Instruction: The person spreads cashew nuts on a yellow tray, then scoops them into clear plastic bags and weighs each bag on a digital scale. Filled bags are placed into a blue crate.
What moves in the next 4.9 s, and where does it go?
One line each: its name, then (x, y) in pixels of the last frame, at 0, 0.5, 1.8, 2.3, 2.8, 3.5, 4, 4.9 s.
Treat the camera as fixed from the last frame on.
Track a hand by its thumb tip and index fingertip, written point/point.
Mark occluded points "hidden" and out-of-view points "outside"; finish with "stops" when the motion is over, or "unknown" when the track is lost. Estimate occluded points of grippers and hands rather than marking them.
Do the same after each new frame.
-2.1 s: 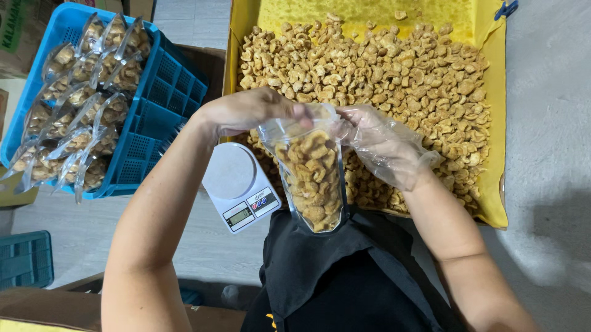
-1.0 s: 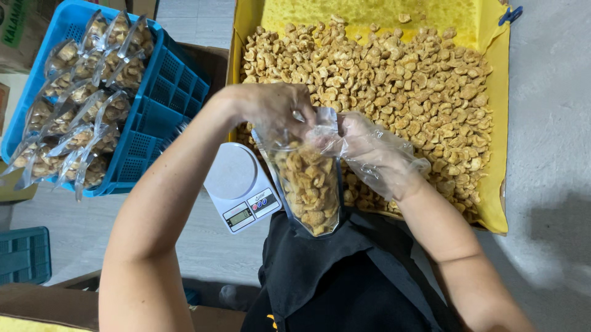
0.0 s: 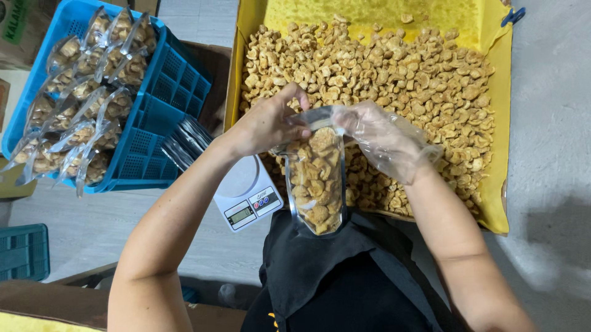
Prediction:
clear pouch filled with cashews: (316, 175) (313, 182) (287, 164) (118, 62) outside (94, 16) (79, 18) (79, 18)
left hand: (307, 129)/(303, 114) (328, 130)/(325, 126) (262, 123)/(265, 135) (47, 66)/(52, 49) outside (104, 21)/(83, 1) (178, 72)/(174, 91) (172, 167)/(161, 168)
right hand: (347, 130)/(337, 115) (335, 128)/(335, 140) (323, 121)/(311, 103) (316, 79)/(311, 77) (266, 112)/(267, 107) (279, 130)/(277, 127) (269, 113)/(264, 101) (294, 113)/(288, 109)

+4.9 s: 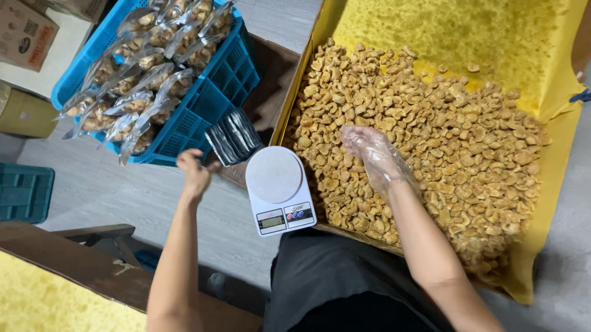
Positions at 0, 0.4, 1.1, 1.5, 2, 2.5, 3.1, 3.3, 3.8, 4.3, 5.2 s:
empty silver-backed plastic pouch: hidden hidden (199, 149) (226, 111) (303, 120) (332, 138) (372, 122) (365, 134) (368, 133) (395, 151) (365, 143)
left hand: (214, 156)/(203, 154) (216, 136)/(221, 141) (193, 147)/(201, 147) (214, 111)/(224, 115) (311, 127)/(309, 126) (343, 147)/(341, 147) (364, 154)/(365, 154) (368, 161)/(375, 156) (353, 156)/(372, 126) (332, 125)/(322, 102) (338, 125)/(333, 116)
right hand: (352, 136)/(345, 130) (359, 148)/(357, 140) (306, 130)/(308, 130) (351, 124)/(351, 117) (395, 132)/(386, 128) (391, 163)/(384, 144) (380, 156)/(374, 167) (378, 157)/(376, 167) (385, 150)/(380, 162) (417, 164)/(407, 152) (402, 166)/(395, 168)

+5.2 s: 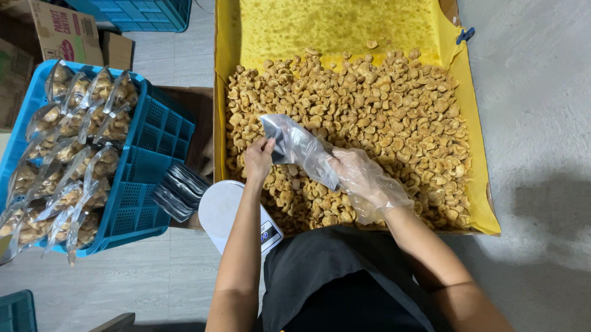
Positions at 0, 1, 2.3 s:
empty silver-backed plastic pouch: (299, 149) (330, 132) (248, 146)
left hand: (272, 141)/(265, 135) (273, 125)/(271, 123) (236, 162)/(234, 134)
right hand: (333, 159)/(330, 162) (350, 127)/(347, 139) (335, 172)/(323, 163)

